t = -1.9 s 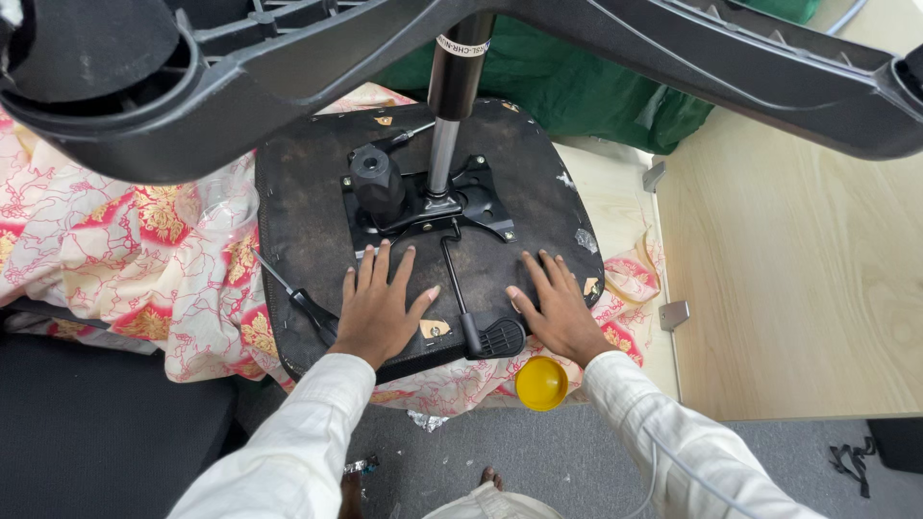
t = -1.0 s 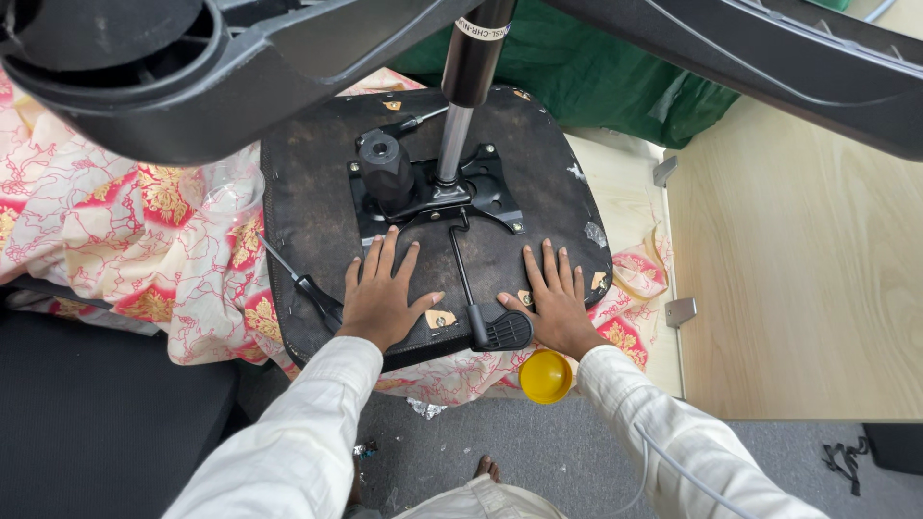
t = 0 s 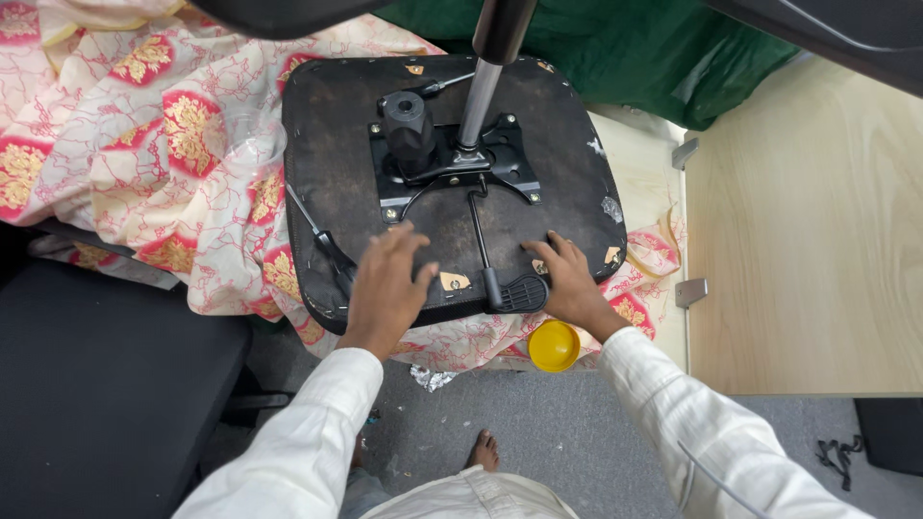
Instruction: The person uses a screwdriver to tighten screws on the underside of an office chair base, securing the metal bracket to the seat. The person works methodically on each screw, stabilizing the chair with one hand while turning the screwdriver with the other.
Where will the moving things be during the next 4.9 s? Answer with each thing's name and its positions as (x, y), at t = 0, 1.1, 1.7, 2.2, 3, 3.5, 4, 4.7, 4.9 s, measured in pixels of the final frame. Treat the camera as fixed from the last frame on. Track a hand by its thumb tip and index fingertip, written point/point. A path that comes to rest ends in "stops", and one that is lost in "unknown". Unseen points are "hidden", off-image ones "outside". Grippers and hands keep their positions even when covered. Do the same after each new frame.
black-handled screwdriver: (326, 242) (567, 194) (599, 179) (592, 170) (571, 133) (576, 134) (564, 129) (578, 133) (575, 135)
left hand: (437, 268)/(424, 239) (484, 194)/(459, 186) (510, 262)/(486, 206) stops
right hand: (522, 295)/(527, 245) (577, 203)/(584, 193) (602, 173)/(623, 158) (598, 165)/(618, 150) (560, 115)/(585, 86) (578, 131)/(587, 95) (554, 115)/(587, 77) (577, 113)/(613, 100) (570, 113)/(606, 103)

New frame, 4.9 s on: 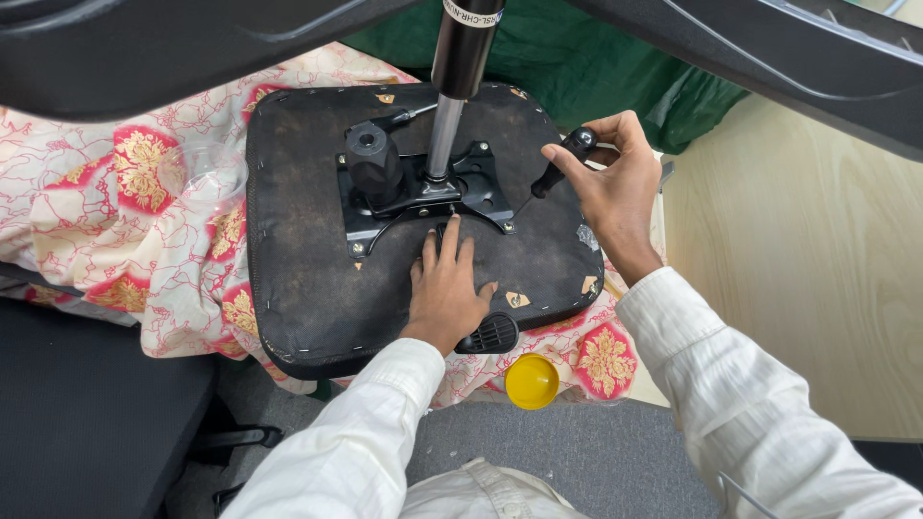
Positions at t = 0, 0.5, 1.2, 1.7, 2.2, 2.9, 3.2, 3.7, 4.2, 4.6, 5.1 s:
left hand: (495, 290)/(469, 239) (496, 292)/(470, 240) (496, 292)/(471, 242) (496, 293)/(471, 242) (497, 293)/(472, 244) (497, 293)/(472, 242) (496, 291)/(470, 244) (510, 243)/(501, 206) (535, 187)/(539, 167) (553, 195)/(534, 170) (550, 198)/(532, 173)
right hand: (547, 148)/(584, 139) (543, 146)/(579, 134) (545, 148)/(580, 138) (537, 144)/(579, 137) (540, 145)/(579, 138) (550, 151)/(582, 138) (569, 157)/(594, 143) (534, 176)/(530, 135) (544, 170)/(540, 131) (550, 156)/(578, 122) (536, 163)/(539, 130)

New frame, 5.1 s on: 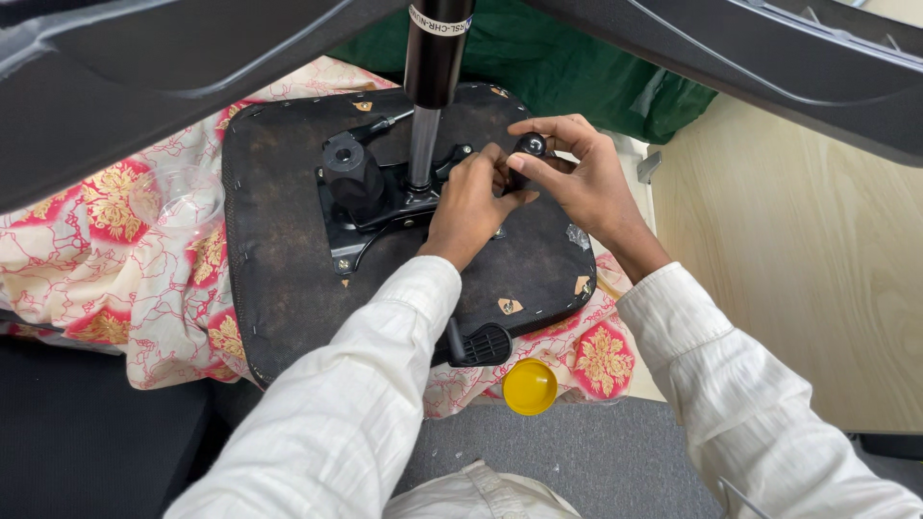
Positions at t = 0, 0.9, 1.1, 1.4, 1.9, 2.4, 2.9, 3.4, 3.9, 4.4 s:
left hand: (531, 195)/(511, 171) (527, 197)/(513, 174) (527, 197)/(517, 164) (527, 200)/(510, 176) (482, 259)/(462, 224) (481, 257)/(464, 229) (447, 251)/(403, 205) (415, 275)/(394, 244) (436, 258)/(399, 222) (440, 245)/(424, 212)
right hand: (512, 163)/(513, 129) (522, 148)/(526, 123) (533, 141)/(532, 105) (523, 145)/(528, 126) (543, 129)/(547, 115) (542, 130)/(543, 108) (549, 129)/(550, 100) (547, 133)/(548, 102) (538, 131)/(536, 108) (534, 139)/(538, 113)

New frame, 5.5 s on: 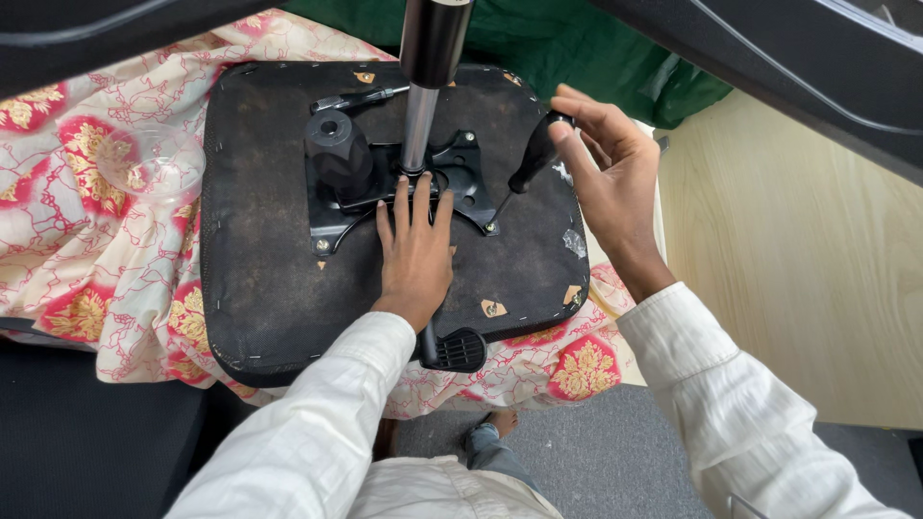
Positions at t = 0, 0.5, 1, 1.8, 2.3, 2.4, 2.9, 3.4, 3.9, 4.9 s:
black star-shaped chair base: (173, 14) (173, 14) (173, 14) outside outside stops
left hand: (452, 250)/(446, 192) (456, 248)/(448, 196) (504, 133)/(497, 143) outside/(650, 6) (453, 174)/(454, 191) (447, 206)/(444, 206) (461, 231)/(447, 210) (462, 241)/(454, 207) stops
right hand: (553, 126)/(553, 102) (544, 137)/(555, 108) (538, 133)/(548, 108) (548, 117)/(550, 101) (539, 109)/(529, 85) (526, 115)/(535, 91) (523, 118)/(528, 98) (539, 112)/(541, 91) (537, 114)/(532, 91) (538, 111)/(548, 103)

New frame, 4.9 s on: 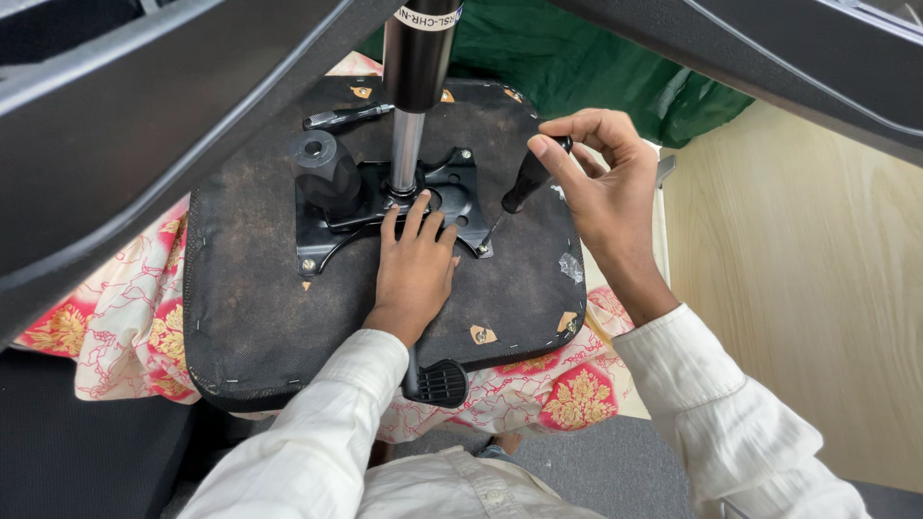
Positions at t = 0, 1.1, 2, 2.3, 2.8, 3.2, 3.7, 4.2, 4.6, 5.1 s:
right hand: (537, 139)/(548, 130) (546, 149)/(565, 122) (542, 151)/(562, 133) (546, 143)/(567, 128) (555, 142)/(564, 113) (556, 143)/(570, 113) (550, 142)/(552, 117) (545, 146)/(555, 128) (544, 145)/(554, 129) (554, 143)/(568, 112)

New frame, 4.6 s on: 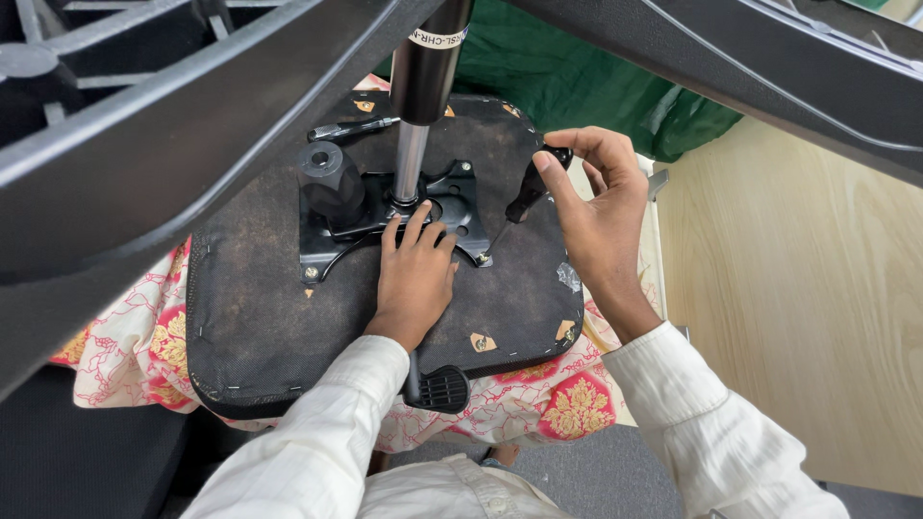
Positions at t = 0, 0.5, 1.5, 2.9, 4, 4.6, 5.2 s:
right hand: (541, 161)/(551, 145) (551, 159)/(564, 130) (552, 167)/(570, 150) (552, 163)/(553, 132) (552, 179)/(565, 141) (556, 171)/(556, 139) (534, 172)/(554, 158)

